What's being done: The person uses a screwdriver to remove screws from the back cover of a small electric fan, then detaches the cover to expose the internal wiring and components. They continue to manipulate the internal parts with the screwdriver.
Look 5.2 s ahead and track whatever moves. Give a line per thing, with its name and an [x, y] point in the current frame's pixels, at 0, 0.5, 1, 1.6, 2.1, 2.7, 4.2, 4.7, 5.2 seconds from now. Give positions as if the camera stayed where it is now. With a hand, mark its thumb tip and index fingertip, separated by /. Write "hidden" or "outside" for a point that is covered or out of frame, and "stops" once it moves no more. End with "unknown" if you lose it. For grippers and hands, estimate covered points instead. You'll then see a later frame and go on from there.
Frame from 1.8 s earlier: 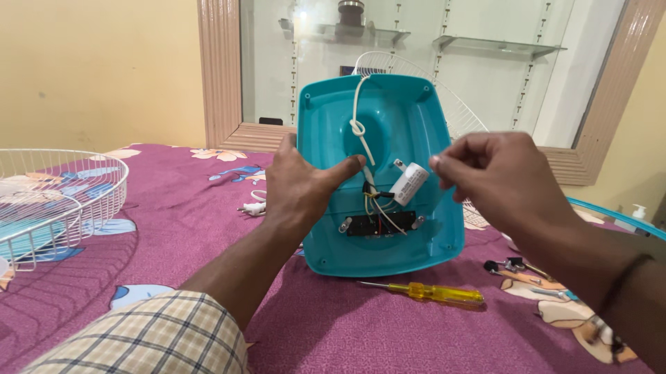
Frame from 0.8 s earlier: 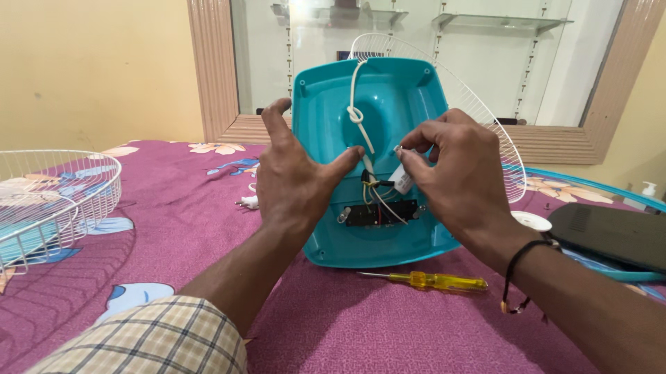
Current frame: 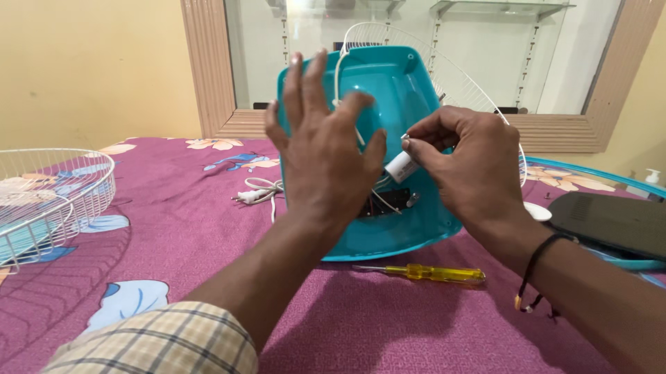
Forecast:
teal table fan with open base: [373, 154] [355, 148] [357, 147] [360, 145] [331, 145] [335, 147] [345, 148] stops
yellow screwdriver: [425, 272] [425, 272] [425, 272] [425, 272] [425, 272] [425, 272] [425, 272] [465, 205] [445, 154]
small silver screw: [405, 136] [402, 134] [401, 139] [420, 121] [453, 125] [504, 175] hidden hidden hidden
left hand: [381, 141]/[364, 113] [396, 145]/[396, 139] [395, 143]/[392, 148] [378, 142]/[366, 117] [398, 138]/[391, 104] [424, 170]/[410, 119] [438, 196]/[372, 114] [429, 198]/[356, 114] [421, 199]/[357, 122]
right hand: [411, 142]/[411, 139] [405, 138]/[404, 136] [403, 144]/[406, 145] [418, 129]/[420, 122] [466, 129]/[459, 131] [514, 177]/[509, 183] [444, 258]/[447, 249] [481, 221]/[478, 214] [415, 178]/[422, 176]

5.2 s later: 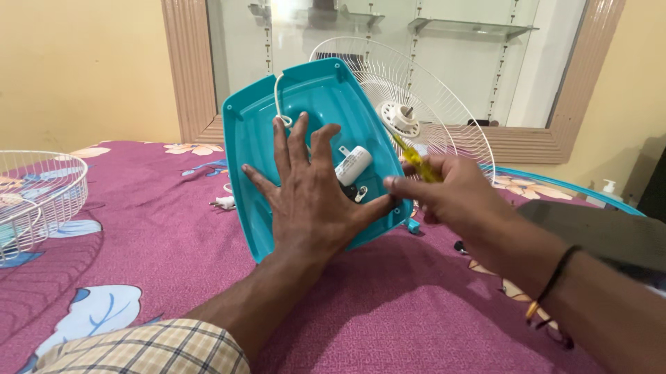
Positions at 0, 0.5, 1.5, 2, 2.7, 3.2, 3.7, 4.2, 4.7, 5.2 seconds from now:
teal table fan with open base: [317, 156] [353, 155] [355, 158] [355, 160] [346, 158] [342, 128] [339, 141] [328, 122] [333, 126] [336, 126]
yellow screwdriver: [416, 161] [445, 175] [427, 176] [430, 175] [437, 167] [427, 151] [437, 154] [450, 141] [440, 140] [444, 148]
left hand: [394, 204]/[333, 129] [386, 223]/[370, 153] [320, 156]/[295, 106] [316, 154]/[311, 166] [338, 189]/[317, 168] [315, 142]/[299, 140] [327, 175]/[287, 144] [318, 146]/[282, 138] [322, 154]/[291, 143] [325, 157]/[296, 146]
right hand: [388, 183]/[395, 182] [428, 184]/[425, 197] [440, 186]/[426, 180] [445, 179]/[430, 177] [453, 172]/[439, 169] [439, 160]/[427, 150] [452, 159]/[442, 155] [457, 128]/[448, 132] [447, 126]/[441, 133] [450, 134]/[445, 144]

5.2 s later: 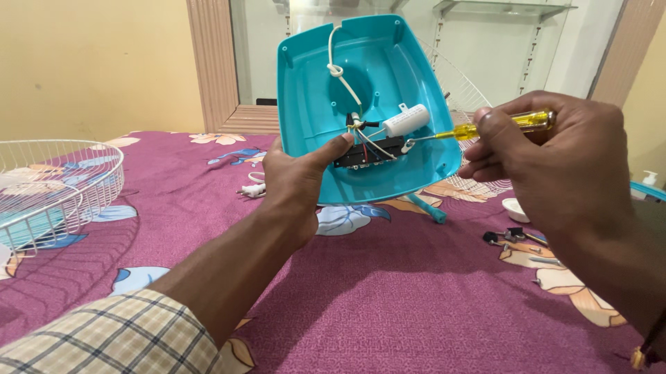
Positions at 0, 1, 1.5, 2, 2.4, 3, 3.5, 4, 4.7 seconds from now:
yellow screwdriver: [479, 130] [464, 150] [460, 139] [470, 122] [487, 112] [494, 142] [488, 144] [474, 123] [470, 129]
left hand: [353, 141]/[322, 132] [357, 143]/[345, 139] [356, 142]/[339, 142] [354, 139]/[337, 140] [348, 140]/[329, 143] [355, 140]/[327, 137] [352, 137]/[327, 135] [311, 111]/[312, 133] [287, 111]/[308, 137]
right hand: [486, 115]/[479, 126] [456, 153]/[454, 144] [465, 140]/[464, 141] [463, 140]/[447, 126] [495, 107]/[485, 107] [510, 127]/[496, 150] [497, 138]/[488, 150] [469, 118]/[477, 127] [471, 136]/[448, 126]

